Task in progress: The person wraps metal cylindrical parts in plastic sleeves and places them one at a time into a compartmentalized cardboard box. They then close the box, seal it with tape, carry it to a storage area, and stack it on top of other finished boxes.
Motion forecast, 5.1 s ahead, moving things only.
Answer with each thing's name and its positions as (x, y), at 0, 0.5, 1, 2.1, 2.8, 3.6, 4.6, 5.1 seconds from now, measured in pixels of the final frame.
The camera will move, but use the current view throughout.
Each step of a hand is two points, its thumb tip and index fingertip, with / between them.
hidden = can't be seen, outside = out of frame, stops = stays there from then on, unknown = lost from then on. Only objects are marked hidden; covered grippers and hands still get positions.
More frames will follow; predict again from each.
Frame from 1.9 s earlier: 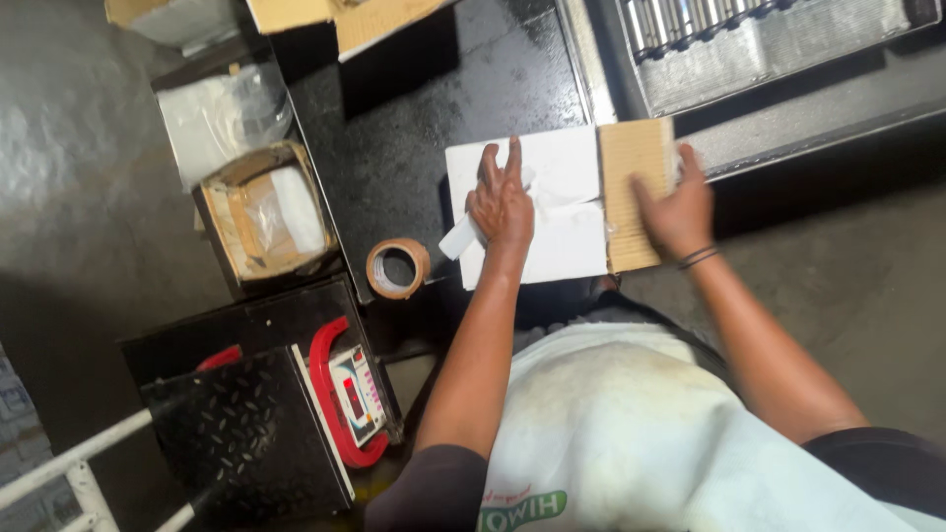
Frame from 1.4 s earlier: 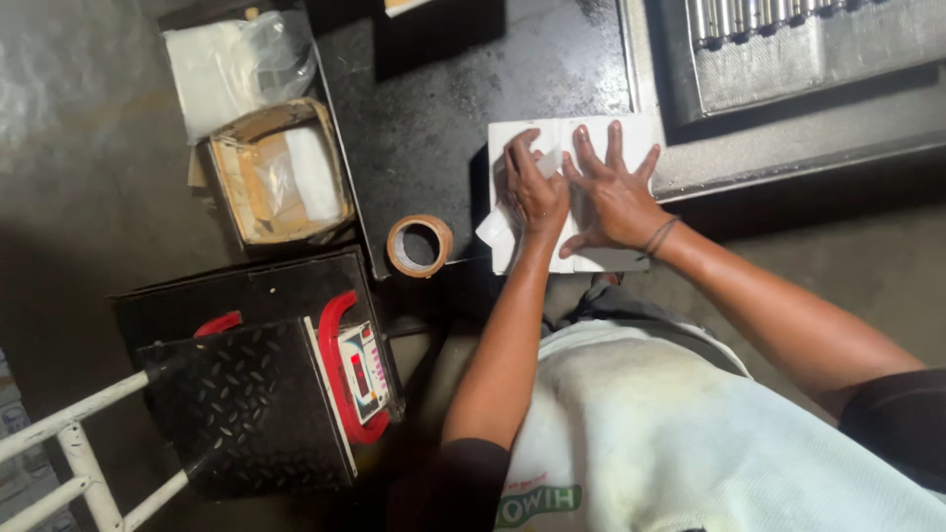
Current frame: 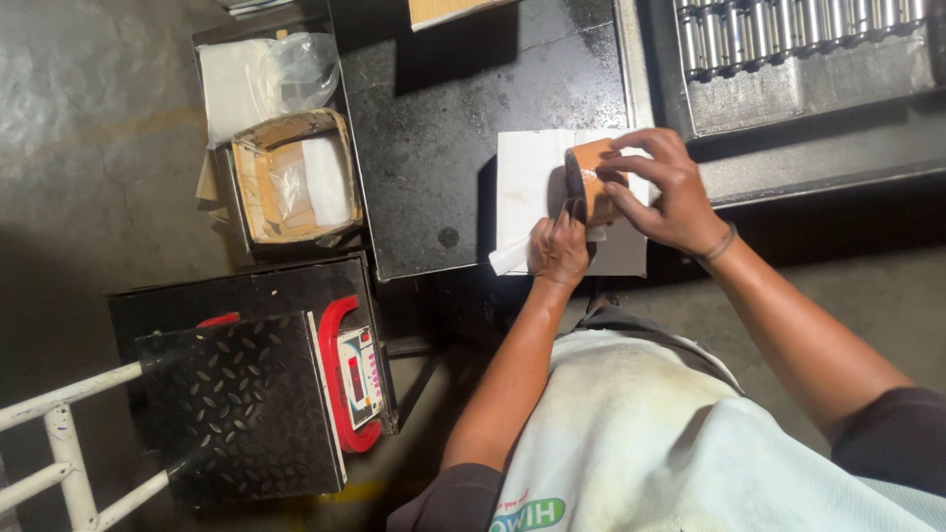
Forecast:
brown tape roll: (596, 182) (592, 176) (595, 174) (589, 184) (573, 192) (585, 196) (565, 341) (560, 319)
white plastic sleeve: (516, 257) (517, 254) (521, 254) (518, 265) (518, 269) (520, 266) (553, 354) (525, 334)
left hand: (575, 225)/(580, 204) (584, 227)/(580, 199) (587, 221)/(578, 197) (618, 230)/(574, 212) (585, 230)/(555, 218) (600, 236)/(572, 228) (580, 325)/(575, 315) (566, 273)/(551, 279)
right hand: (613, 189)/(610, 169) (611, 180)/(606, 170) (614, 183)/(615, 175) (565, 102)/(575, 98) (566, 95)/(574, 94) (562, 103)/(573, 108) (512, 155)/(536, 151) (541, 301)/(541, 292)

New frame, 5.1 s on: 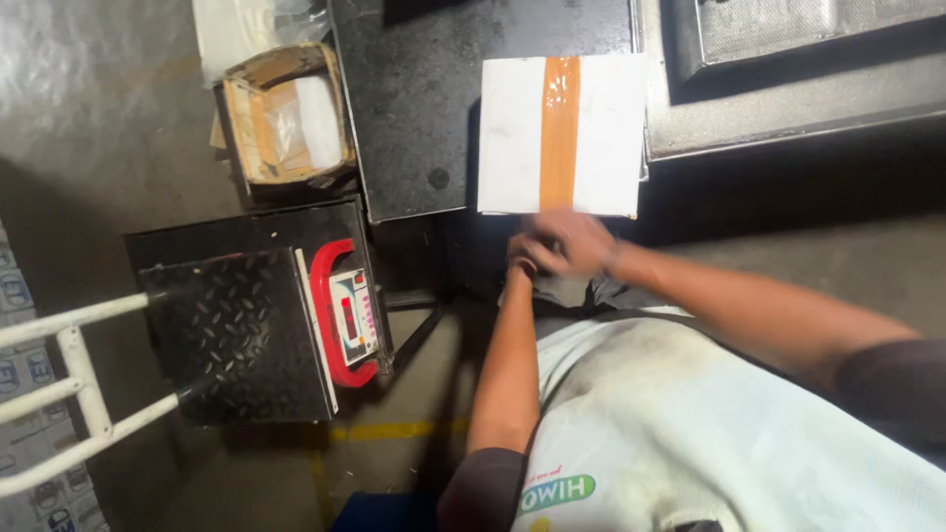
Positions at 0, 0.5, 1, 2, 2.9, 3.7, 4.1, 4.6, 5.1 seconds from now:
white cardboard box: (560, 136) (560, 136) (560, 136) (366, 238) (269, 310) (400, 328) (710, 416) outside outside
brown tape roll: (546, 261) (546, 248) (415, 190) hidden (373, 217) hidden hidden hidden hidden
white plastic sleeve: (516, 280) (492, 262) (468, 261) hidden (271, 425) (609, 393) (794, 376) outside outside
left hand: (563, 221)/(549, 228) (509, 255)/(497, 256) (479, 255)/(485, 256) (435, 320)/(420, 331) (258, 433)/(259, 404) (467, 344)/(470, 332) (773, 382)/(753, 364) outside outside
right hand: (529, 245)/(531, 236) (538, 220)/(548, 228) (443, 237)/(428, 224) (343, 141)/(341, 146) (193, 207)/(205, 220) (289, 329)/(291, 328) (666, 490)/(672, 478) outside outside

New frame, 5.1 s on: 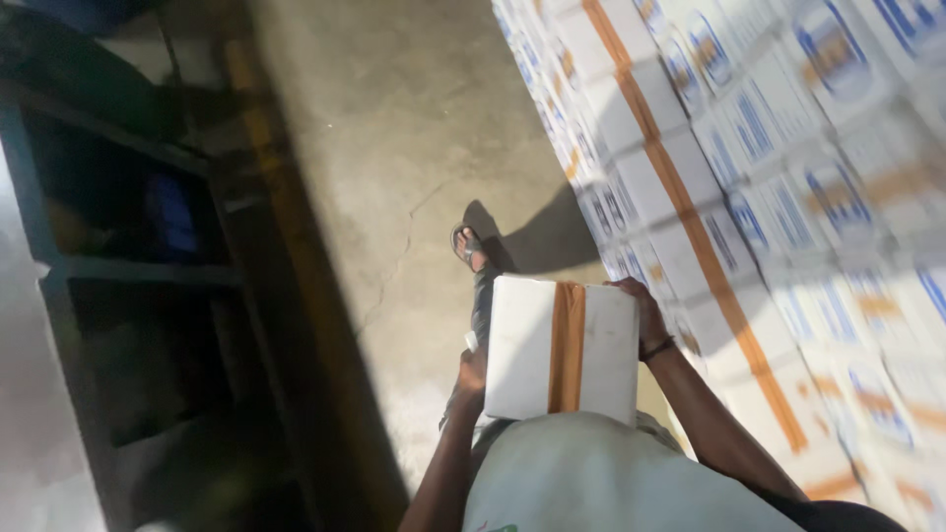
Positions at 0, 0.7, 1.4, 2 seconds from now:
white cardboard box: (563, 350) (453, 84) outside outside
left hand: (495, 340)/(503, 337) (418, 145)/(429, 151) outside outside
right hand: (625, 279)/(610, 281) (453, 20)/(454, 23) outside outside

